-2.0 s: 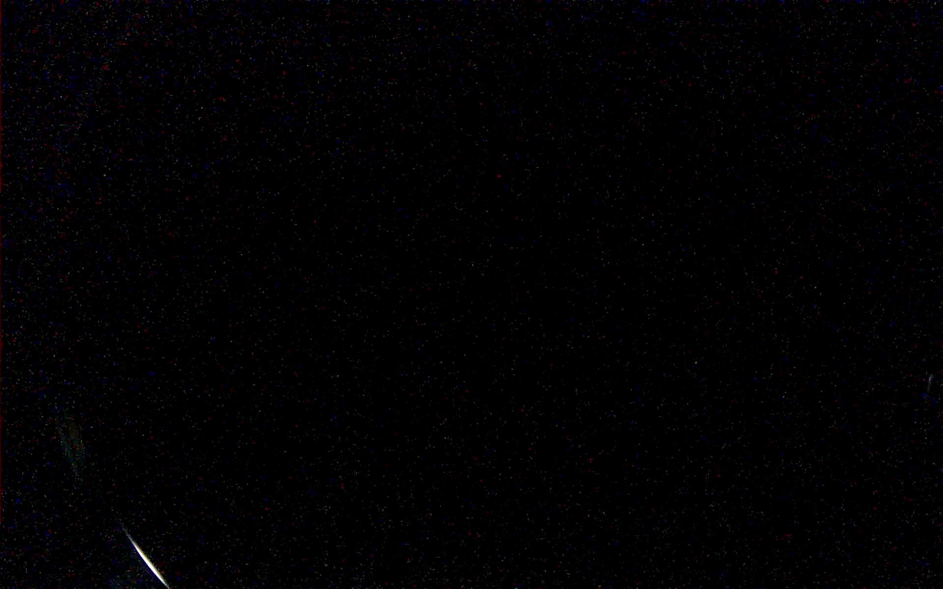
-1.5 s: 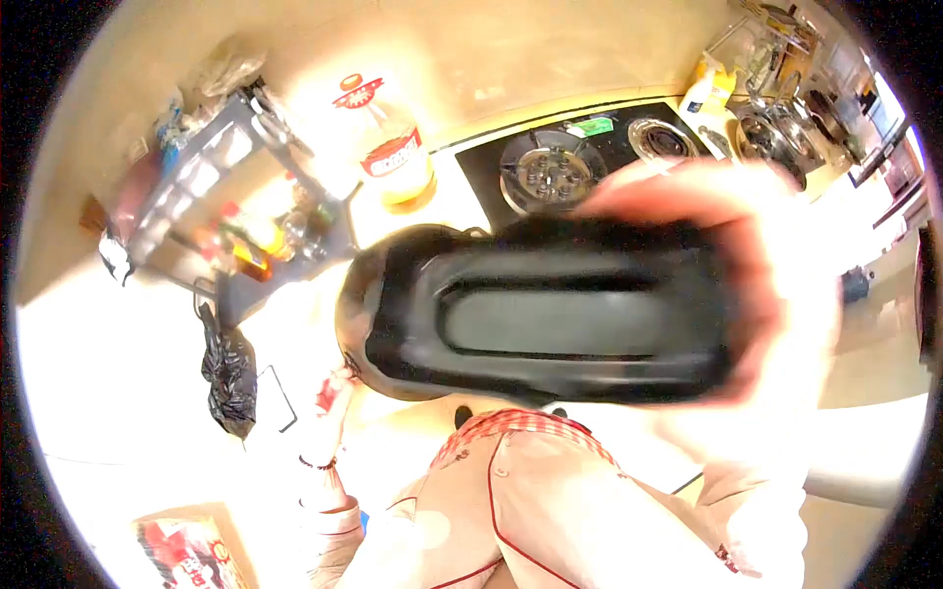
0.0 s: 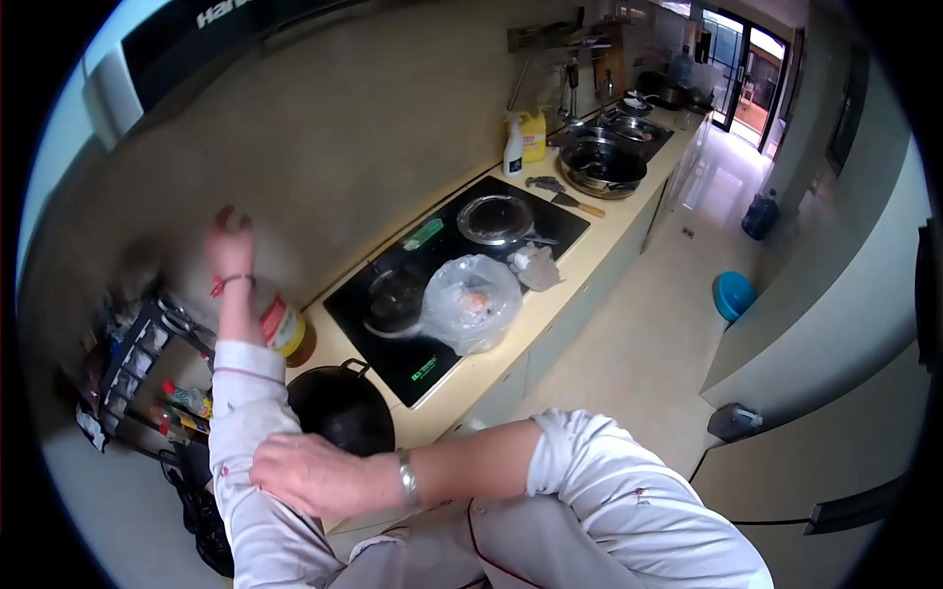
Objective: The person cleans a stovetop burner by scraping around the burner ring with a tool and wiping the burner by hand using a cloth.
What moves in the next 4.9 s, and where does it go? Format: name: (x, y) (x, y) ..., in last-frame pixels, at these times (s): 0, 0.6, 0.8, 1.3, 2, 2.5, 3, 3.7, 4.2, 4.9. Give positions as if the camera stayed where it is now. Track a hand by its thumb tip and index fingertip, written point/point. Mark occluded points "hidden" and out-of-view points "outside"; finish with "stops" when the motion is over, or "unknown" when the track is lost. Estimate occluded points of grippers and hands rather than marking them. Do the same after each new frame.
metal spoon: (539, 240) (539, 240) (539, 240) (539, 240) (483, 206) (476, 187) (481, 166) stops
left hand: (240, 221)/(227, 213) (321, 153)/(314, 153) (344, 142)/(337, 143) (383, 119)/(387, 113) (483, 229)/(480, 229) (477, 235)/(471, 237) (481, 226)/(464, 219) stops
right hand: (272, 508)/(263, 499) (453, 337)/(438, 314) (454, 310)/(448, 295) (490, 229)/(479, 226) (487, 214)/(488, 211) (484, 189)/(482, 192) (482, 167)/(483, 171) (474, 168)/(474, 174) (467, 164)/(464, 167) (474, 170)/(472, 172)

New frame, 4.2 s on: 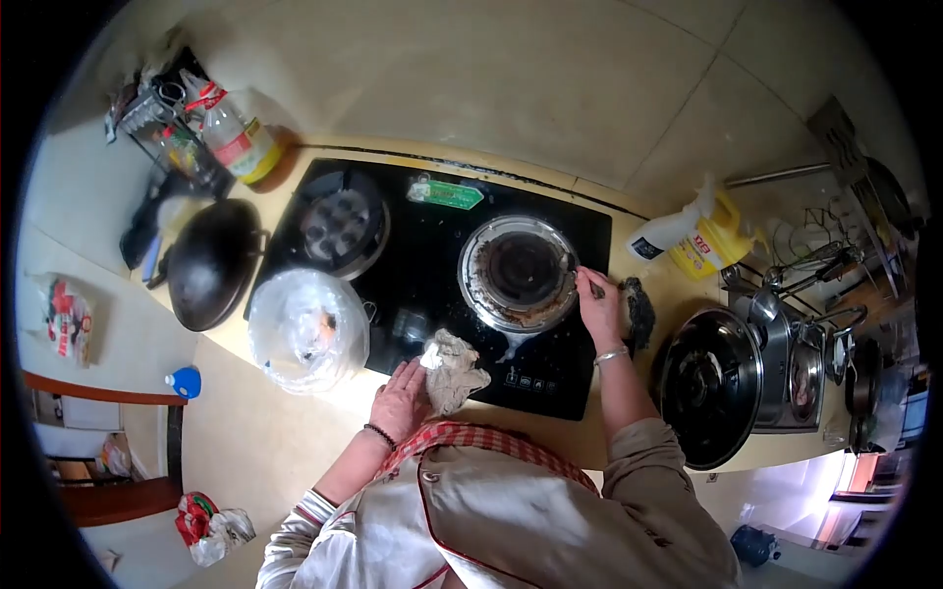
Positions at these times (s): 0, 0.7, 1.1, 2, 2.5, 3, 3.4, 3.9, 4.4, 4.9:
metal spoon: (585, 281) (580, 296) (565, 317) (568, 242) (569, 244) (555, 240) stops
right hand: (583, 272)/(580, 267) (580, 296)/(576, 291) (566, 319)/(558, 317) (566, 241)/(564, 234) (564, 248)/(561, 243) (554, 240)/(549, 235) (548, 230)/(543, 226) (542, 238)/(539, 234) (551, 236)/(547, 233) (549, 232)/(545, 228)

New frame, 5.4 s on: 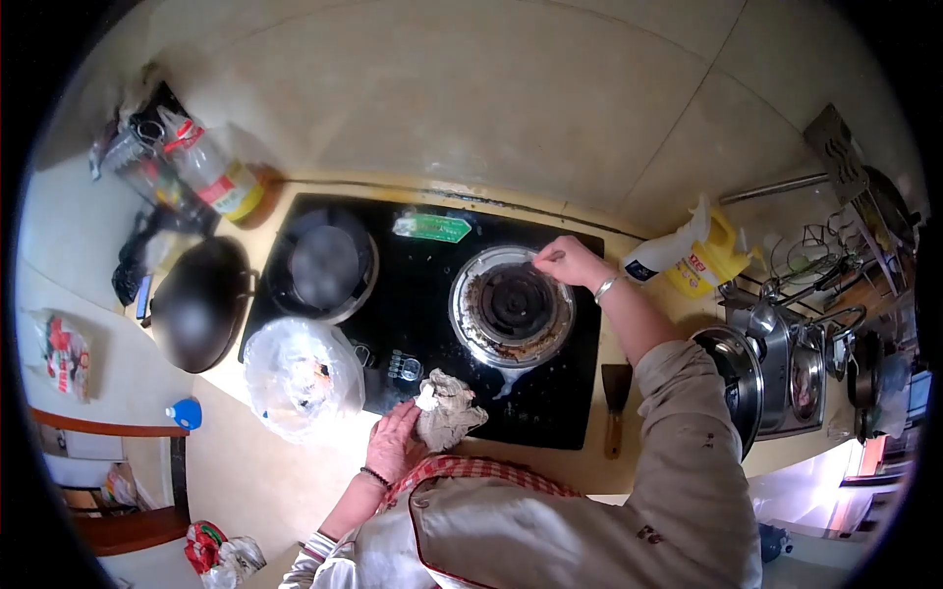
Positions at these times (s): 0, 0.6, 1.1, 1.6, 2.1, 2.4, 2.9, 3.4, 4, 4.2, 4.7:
metal spoon: (544, 259) (546, 256) (563, 260) (581, 272) (567, 259) (578, 263) (594, 278) (563, 252) (590, 277) (574, 262) (590, 277)
right hand: (538, 267)/(536, 266) (539, 257)/(536, 259) (553, 257)/(546, 255) (575, 268)/(567, 267) (556, 256)/(549, 256) (568, 260)/(559, 260) (583, 274)/(575, 274) (553, 250)/(545, 251) (583, 272)/(574, 274) (566, 255)/(558, 257) (583, 273)/(575, 273)

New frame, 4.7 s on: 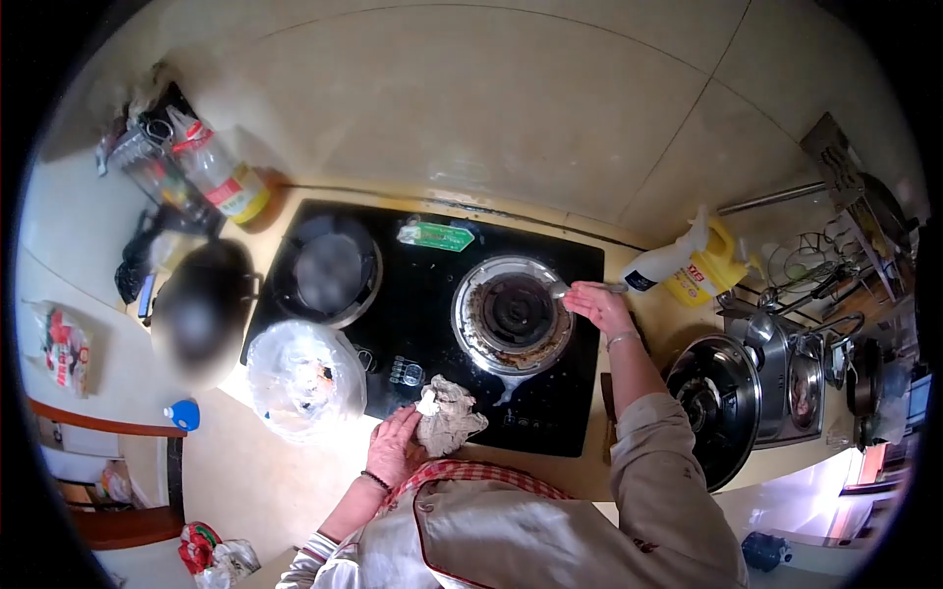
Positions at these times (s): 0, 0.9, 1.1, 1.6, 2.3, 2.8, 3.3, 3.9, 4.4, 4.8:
metal spoon: (588, 289) (589, 290) (576, 271) (536, 253) (540, 252) (493, 264) (511, 253) (480, 262) (494, 257) (476, 246)
right hand: (581, 284)/(573, 284) (582, 286)/(574, 285) (565, 269)/(558, 268) (520, 254)/(515, 256) (524, 254)/(523, 256) (477, 277)/(474, 279) (501, 252)/(511, 262) (476, 264)/(492, 264) (486, 253)/(508, 260) (471, 245)/(489, 249)

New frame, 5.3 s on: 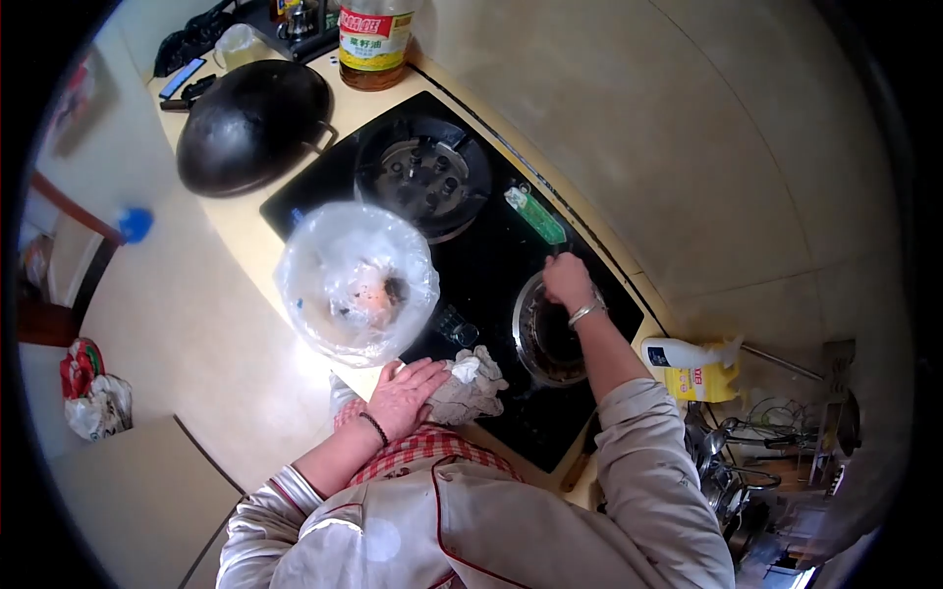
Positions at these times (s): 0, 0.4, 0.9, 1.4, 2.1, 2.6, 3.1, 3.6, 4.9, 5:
metal spoon: (554, 258) (569, 264) (561, 273) (555, 278) (563, 302) (582, 282) (574, 274) (584, 270) (572, 390) (569, 386)
right hand: (547, 260)/(552, 270) (567, 258)/(570, 272) (561, 267)/(565, 277) (560, 273)/(559, 279) (565, 305)/(565, 298) (584, 278)/(584, 289) (572, 267)/(574, 280) (584, 261)/(585, 275) (558, 375)/(555, 373) (555, 369)/(551, 366)

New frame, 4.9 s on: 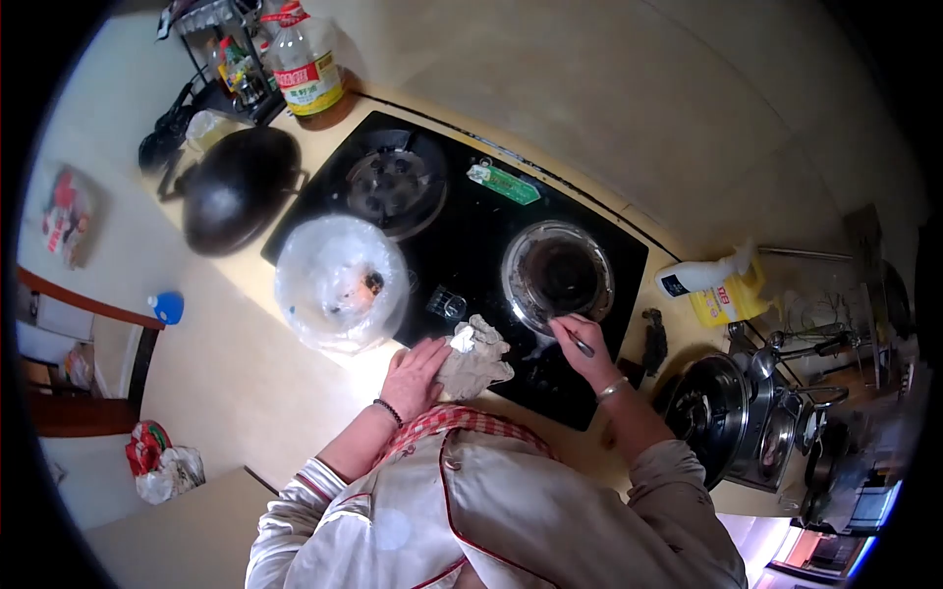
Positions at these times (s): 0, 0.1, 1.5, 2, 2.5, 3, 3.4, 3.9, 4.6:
metal spoon: (572, 337) (568, 333) (602, 280) (610, 283) (592, 273) (594, 276) (602, 281) (589, 279) (607, 290)
right hand: (551, 325)/(550, 324) (547, 320)/(544, 318) (587, 270)/(582, 269) (602, 277)/(596, 275) (586, 262)/(580, 266) (585, 266)/(579, 265) (595, 277)/(593, 270) (589, 284)/(586, 284) (604, 282)/(597, 284)

